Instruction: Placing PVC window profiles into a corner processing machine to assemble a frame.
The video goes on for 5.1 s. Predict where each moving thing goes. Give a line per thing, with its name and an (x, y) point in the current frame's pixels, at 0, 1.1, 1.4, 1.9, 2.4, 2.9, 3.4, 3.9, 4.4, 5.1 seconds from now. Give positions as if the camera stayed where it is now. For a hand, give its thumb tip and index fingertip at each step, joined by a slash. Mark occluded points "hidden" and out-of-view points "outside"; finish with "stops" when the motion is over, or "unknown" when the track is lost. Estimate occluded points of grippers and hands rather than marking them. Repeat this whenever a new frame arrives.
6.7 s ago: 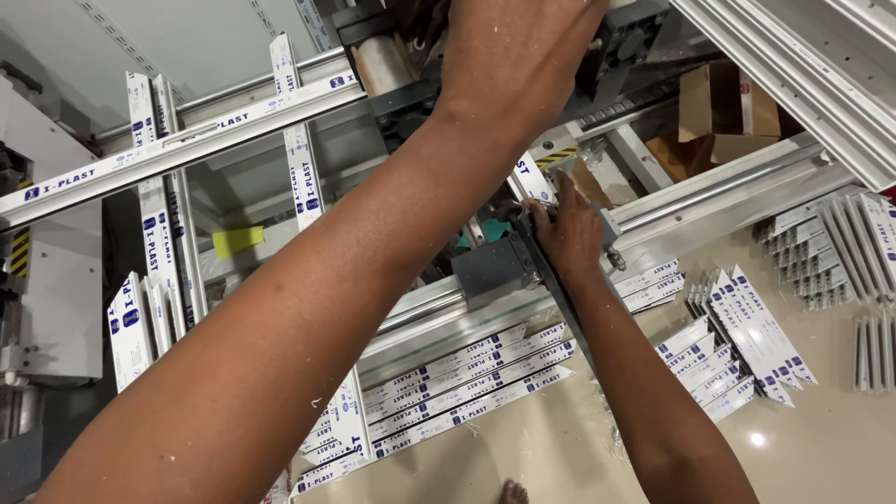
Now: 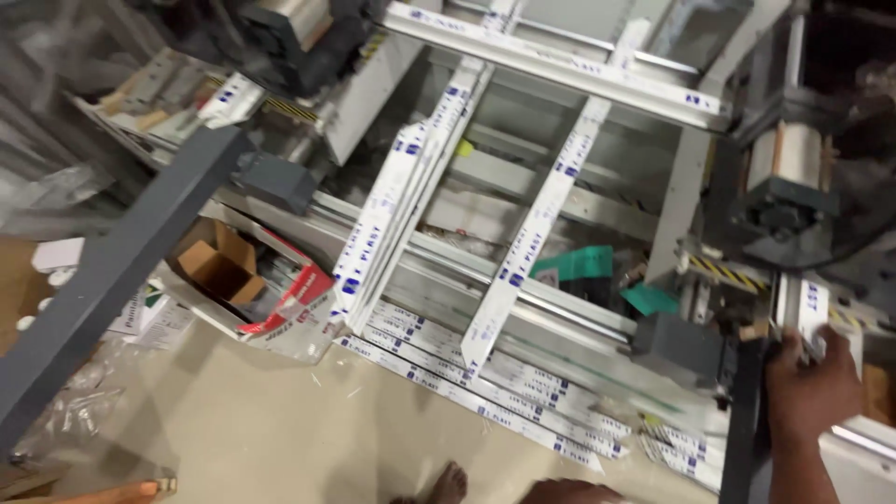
left hand: outside/(608, 484) (343, 164)/(325, 132) (361, 121)/(339, 93) (353, 101)/(348, 75) (356, 99)/(353, 74) (353, 102)/(351, 74) (352, 106)/(350, 75) (354, 110)/(352, 82) (357, 113)/(353, 87) (364, 107)/(356, 92)

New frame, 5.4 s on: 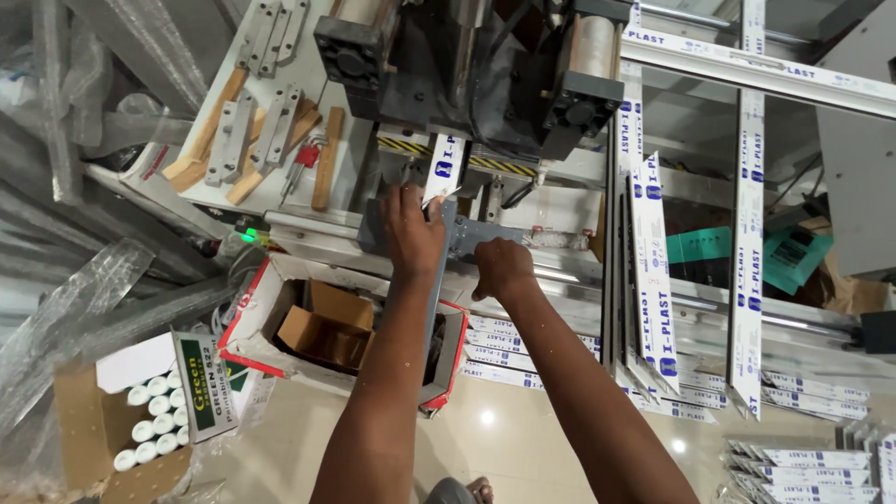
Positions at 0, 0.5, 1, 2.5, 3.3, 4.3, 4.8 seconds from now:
left hand: (436, 201)/(421, 191) (441, 202)/(426, 202) (444, 203)/(427, 206) stops
right hand: (476, 301)/(489, 269) (476, 301)/(493, 268) (470, 303)/(493, 272) (469, 285)/(495, 273) (473, 284)/(493, 268) (482, 268)/(488, 265) (490, 277)/(498, 270)

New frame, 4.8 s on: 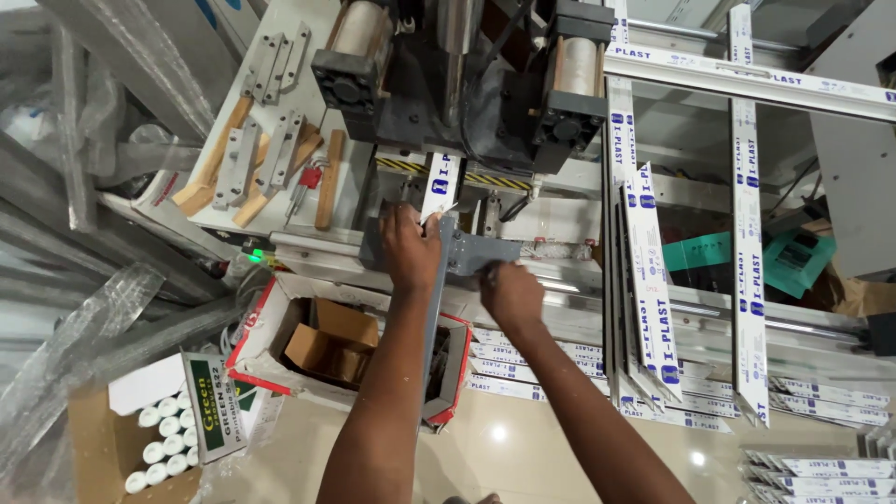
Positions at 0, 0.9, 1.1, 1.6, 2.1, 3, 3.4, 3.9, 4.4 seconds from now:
long white mitred PVC profile: (746, 200) (746, 200) (746, 200) (746, 200) (746, 200) (746, 200) (746, 200) (746, 200) (724, 194)
left hand: (433, 215)/(415, 214) (474, 209)/(458, 209) (474, 211)/(457, 209) (455, 216)/(440, 214) (442, 226)/(426, 233) (432, 237)/(414, 233) (418, 233)/(397, 231) (416, 226)/(395, 225) (418, 222)/(397, 222)
right hand: (480, 279)/(488, 272) (572, 217)/(604, 156) (560, 230)/(571, 181) (503, 316)/(519, 254) (472, 322)/(476, 289) (454, 333)/(455, 292) (444, 331)/(450, 289) (558, 272)/(559, 252) (677, 317)/(704, 290)

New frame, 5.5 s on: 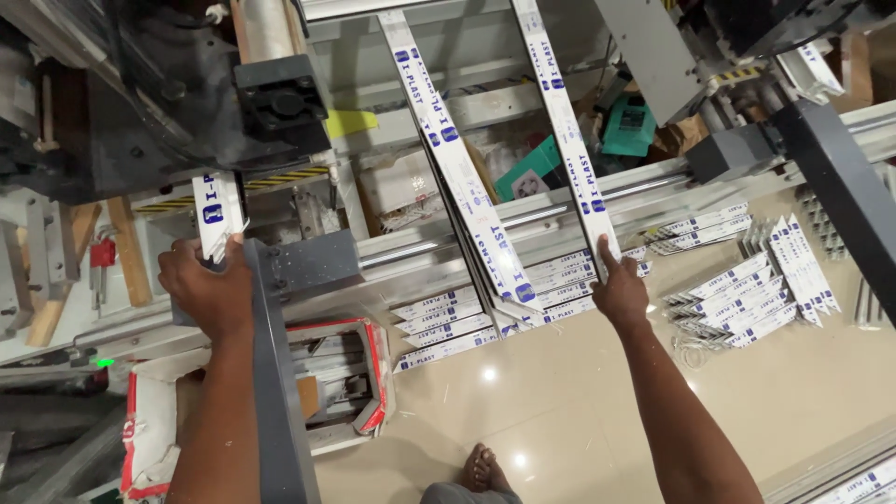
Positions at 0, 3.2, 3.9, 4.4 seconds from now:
long white mitred PVC profile: (561, 112) (728, 227) (818, 120) (892, 199)
left hand: (236, 241)/(208, 245) (243, 223)/(212, 226) (246, 211)/(218, 222) (253, 218)/(229, 228)
right hand: (592, 285)/(604, 232) (621, 443)/(644, 422) (638, 289)/(679, 281) (732, 201)/(800, 195)

